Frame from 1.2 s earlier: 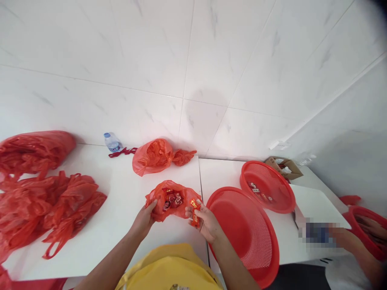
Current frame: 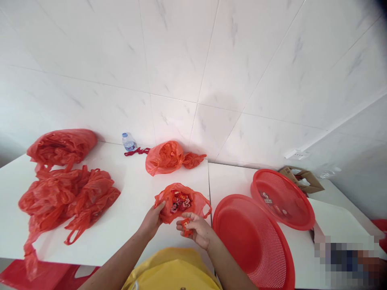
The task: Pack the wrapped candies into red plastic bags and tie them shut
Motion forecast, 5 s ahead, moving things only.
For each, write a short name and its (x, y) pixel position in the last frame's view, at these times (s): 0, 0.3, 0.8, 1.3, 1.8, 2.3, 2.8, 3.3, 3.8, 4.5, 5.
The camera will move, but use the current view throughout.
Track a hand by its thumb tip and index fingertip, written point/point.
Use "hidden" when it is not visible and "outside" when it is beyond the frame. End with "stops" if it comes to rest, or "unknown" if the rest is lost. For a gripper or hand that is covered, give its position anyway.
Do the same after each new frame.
red plastic bag: (181, 202) (179, 202) (181, 203) (175, 195) (172, 201) (180, 200) (183, 209) (180, 222) (182, 219) stops
handful of orange-red wrapped candies: (187, 228) (185, 205) hidden hidden hidden hidden hidden hidden hidden hidden hidden
left hand: (167, 200)/(169, 200) (167, 201)/(169, 200) (166, 199)/(168, 199) (158, 186)/(158, 184) (155, 189)/(154, 193) (162, 191)/(161, 193) (174, 196)/(175, 199) (180, 214)/(177, 188) (175, 203)/(178, 206) (172, 198)/(175, 205) (180, 207)/(178, 196)
right hand: (185, 227)/(184, 215) (190, 201)/(190, 195) (206, 208)/(209, 201) (204, 188)/(205, 190) (192, 190)/(190, 177) (203, 191)/(205, 194) (208, 183)/(201, 190) (182, 200)/(183, 207) (190, 209)/(193, 192) (195, 195)/(184, 194) (182, 193)/(182, 199)

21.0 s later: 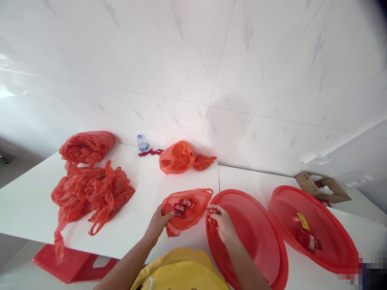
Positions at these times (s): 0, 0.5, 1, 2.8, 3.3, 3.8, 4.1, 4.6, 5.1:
red plastic bag: (184, 210) (183, 209) (183, 210) (184, 211) (185, 221) (185, 222) (186, 222) (187, 220) (188, 219)
small red wrapped candies: (212, 214) (190, 204) (190, 204) hidden hidden hidden hidden hidden hidden
left hand: (175, 210)/(171, 207) (173, 211)/(169, 206) (165, 219)/(160, 205) unknown
right hand: (212, 215)/(209, 208) (203, 201)/(201, 193) (204, 198)/(201, 195) (201, 203)/(197, 201) (208, 198)/(205, 201) (199, 195)/(186, 196) (185, 200)/(183, 203) (193, 199)/(186, 199) (189, 204)/(188, 204)

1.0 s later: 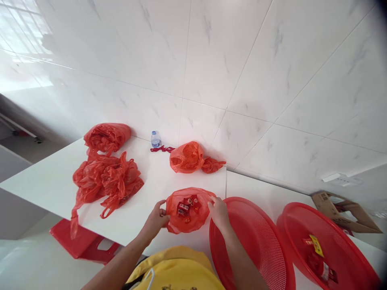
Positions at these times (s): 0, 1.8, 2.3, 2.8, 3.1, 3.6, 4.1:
red plastic bag: (189, 209) (190, 210) (192, 220) stops
right hand: (211, 201)/(208, 198) (208, 205)/(204, 203) (217, 201)/(214, 203) (209, 196)/(195, 195) (194, 199)/(191, 202) (202, 200)/(195, 198) (197, 204)/(195, 204)

